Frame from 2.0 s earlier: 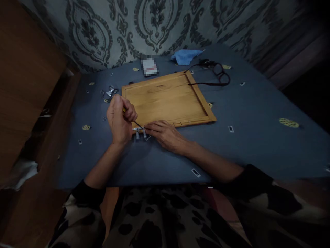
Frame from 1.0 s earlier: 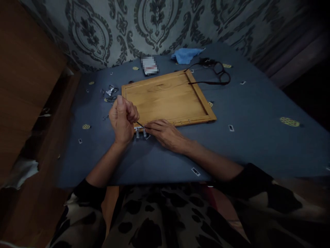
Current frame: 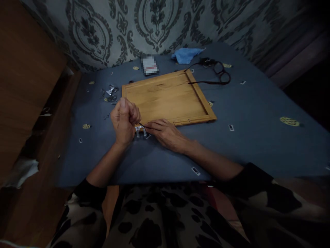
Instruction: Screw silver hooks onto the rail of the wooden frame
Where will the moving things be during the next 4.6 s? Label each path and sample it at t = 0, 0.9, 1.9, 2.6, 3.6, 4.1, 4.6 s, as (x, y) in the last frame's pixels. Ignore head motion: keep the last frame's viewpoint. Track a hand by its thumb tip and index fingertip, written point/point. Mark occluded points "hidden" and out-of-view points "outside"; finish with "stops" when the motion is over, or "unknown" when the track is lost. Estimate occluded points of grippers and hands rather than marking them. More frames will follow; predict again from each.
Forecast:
yellow and black screwdriver: (135, 120) (139, 114) (136, 115) (134, 113) (138, 113) (140, 115) (137, 116)
left hand: (118, 91)/(130, 115) (140, 81)/(140, 103) (124, 79)/(134, 105) (118, 77)/(132, 105) (139, 81)/(140, 98) (153, 91)/(144, 105) (137, 86)/(136, 105)

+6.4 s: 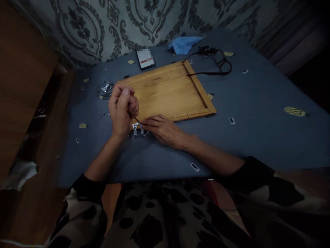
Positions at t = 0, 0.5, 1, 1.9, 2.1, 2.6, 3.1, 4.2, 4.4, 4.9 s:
yellow and black screwdriver: (132, 115) (132, 114) (131, 114) (133, 114) (134, 114) (135, 109) (132, 108) (136, 110) stops
left hand: (129, 80)/(130, 94) (132, 82)/(133, 95) (126, 79)/(130, 95) (131, 82)/(133, 96) (133, 80)/(135, 95) (127, 64)/(138, 86) (123, 69)/(137, 86) (140, 73)/(140, 88) (142, 74)/(141, 86) (142, 72)/(138, 92)

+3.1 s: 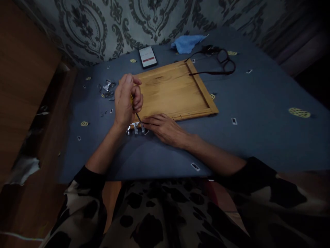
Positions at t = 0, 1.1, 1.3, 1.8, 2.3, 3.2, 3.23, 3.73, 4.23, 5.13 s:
yellow and black screwdriver: (134, 106) (137, 108) (137, 107) (137, 107) (139, 108) (142, 112) (142, 112) (142, 113) (127, 102) (132, 111)
left hand: (126, 66)/(139, 85) (142, 71)/(142, 86) (144, 72)/(143, 84) (145, 70)/(139, 90) (146, 64)/(146, 86) (162, 81)/(158, 92) (162, 82)/(158, 93) (161, 90)/(160, 98) (117, 59)/(130, 84) (122, 97)/(122, 104)

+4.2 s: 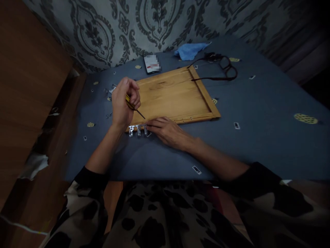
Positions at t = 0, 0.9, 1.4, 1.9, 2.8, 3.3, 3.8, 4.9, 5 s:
yellow and black screwdriver: (131, 105) (135, 113) (135, 114) (135, 114) (125, 104) (133, 111) (136, 112) (138, 110) (139, 110)
left hand: (124, 67)/(135, 88) (127, 100)/(127, 107) unknown

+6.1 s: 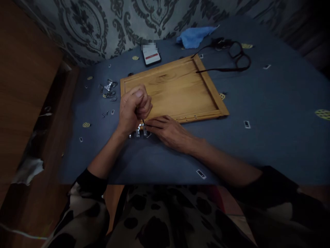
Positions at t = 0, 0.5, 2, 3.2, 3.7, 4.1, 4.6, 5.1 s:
yellow and black screwdriver: (141, 116) (131, 110) (143, 121) (140, 116) (132, 115) (135, 116) (137, 116) (139, 115)
left hand: (146, 83)/(138, 105) (125, 75)/(122, 99) (150, 95)/(141, 114) (140, 79)/(131, 108) (119, 73)/(121, 105) (122, 75)/(126, 108) (134, 80)/(134, 106) (137, 79)/(139, 106)

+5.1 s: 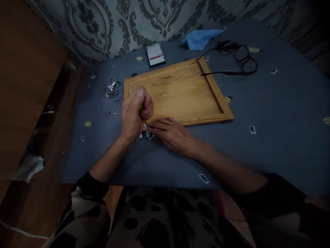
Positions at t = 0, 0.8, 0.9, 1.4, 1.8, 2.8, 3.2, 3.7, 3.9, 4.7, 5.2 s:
yellow and black screwdriver: (143, 116) (142, 117) (141, 117) (117, 113) (127, 109) (159, 115) stops
left hand: (144, 80)/(144, 107) (143, 76)/(139, 110) (135, 72)/(132, 108) (98, 68)/(114, 104) (106, 74)/(119, 98) (152, 146)/(146, 116) (150, 139)/(142, 117) (151, 138)/(141, 118) (150, 137)/(141, 118) (151, 139)/(141, 119) (150, 139)/(143, 120)
right hand: (154, 132)/(144, 131) (155, 132)/(144, 130) (155, 132)/(144, 131) (156, 132)/(145, 131) (159, 126)/(147, 121) (164, 119)/(164, 119) (165, 116)/(163, 120) (158, 127)/(155, 129) (156, 129)/(152, 131) (159, 132)/(148, 131) (157, 134)/(149, 134)

